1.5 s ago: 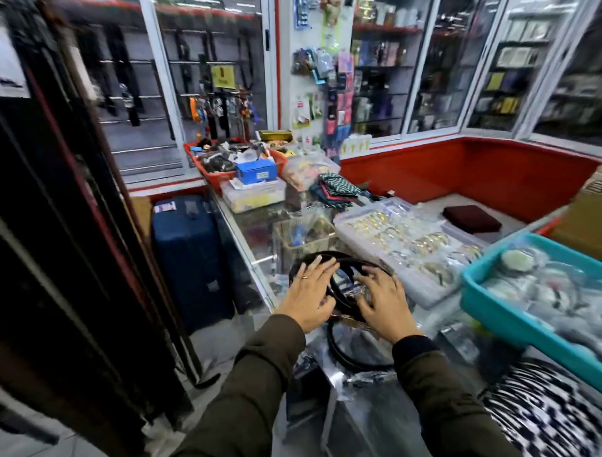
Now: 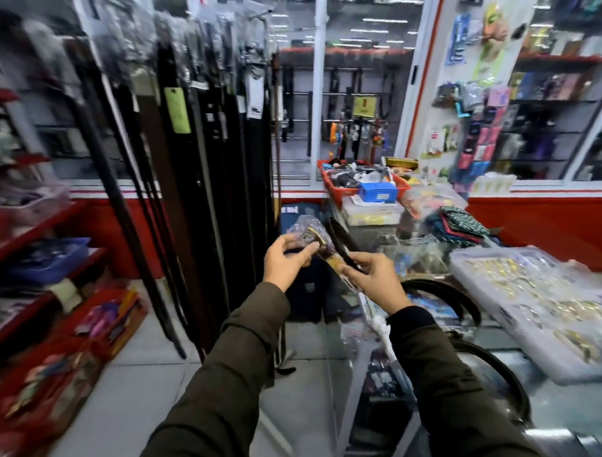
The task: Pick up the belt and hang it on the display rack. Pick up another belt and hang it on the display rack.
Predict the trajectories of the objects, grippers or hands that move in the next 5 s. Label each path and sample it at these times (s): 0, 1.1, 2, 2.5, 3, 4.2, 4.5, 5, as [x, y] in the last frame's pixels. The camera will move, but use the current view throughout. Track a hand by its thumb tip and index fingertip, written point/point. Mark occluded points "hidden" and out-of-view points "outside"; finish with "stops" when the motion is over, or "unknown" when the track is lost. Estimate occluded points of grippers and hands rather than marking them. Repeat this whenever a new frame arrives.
dark belt with yellow barcode tag: [334, 247] [189, 227] [99, 165] [143, 209] stops
dark brown belt with yellow-white tag: [484, 379] [484, 379] [484, 379] [484, 379] [484, 379] [442, 369] [371, 325] [304, 308]
left hand: [315, 245]/[299, 237] [176, 152]/[174, 142] [93, 42]/[102, 49] [159, 142]/[159, 120] [283, 252]/[284, 231] [412, 381]/[420, 372] [361, 313]/[354, 289] [296, 271]/[294, 266]
right hand: [342, 268]/[342, 260] [195, 164]/[194, 155] [113, 61]/[116, 61] [203, 149]/[199, 122] [304, 254]/[310, 228] [434, 412]/[436, 399] [373, 339]/[381, 331] [306, 285]/[305, 272]

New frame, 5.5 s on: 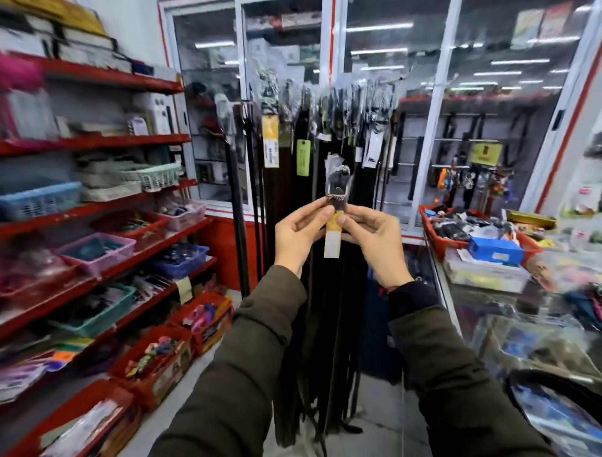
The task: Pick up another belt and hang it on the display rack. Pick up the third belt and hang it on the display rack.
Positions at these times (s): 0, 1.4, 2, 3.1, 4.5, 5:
dark brown belt with yellow-white tag: [331, 287] [284, 198] stops
black belt with silver buckle: [560, 410] [560, 410] [560, 410] [559, 413] [396, 242] [403, 201]
left hand: [328, 213]/[326, 203] [285, 155]/[281, 131] [407, 291]/[407, 265] [520, 419]/[506, 412] [399, 173]/[397, 166] [406, 100]/[400, 100]
right hand: [342, 219]/[340, 208] [316, 149]/[312, 137] [423, 285]/[429, 261] [555, 446]/[565, 456] [413, 180]/[415, 172] [419, 108]/[418, 104]

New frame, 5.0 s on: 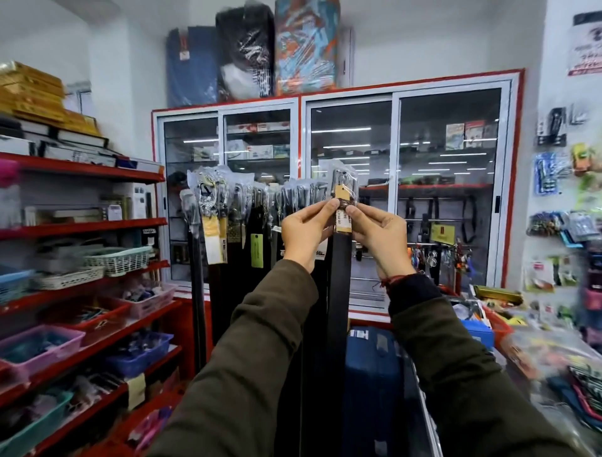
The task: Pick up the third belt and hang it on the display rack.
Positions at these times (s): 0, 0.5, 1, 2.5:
black belt with silver buckle: [339, 302] [336, 304] [318, 288] [318, 288]
left hand: [336, 204]/[333, 203] [327, 219]/[325, 216] [323, 238]/[321, 209] [219, 239]/[214, 210]
right hand: [349, 211]/[350, 206] [352, 220]/[351, 215] [336, 241]/[338, 213] [225, 241]/[224, 213]

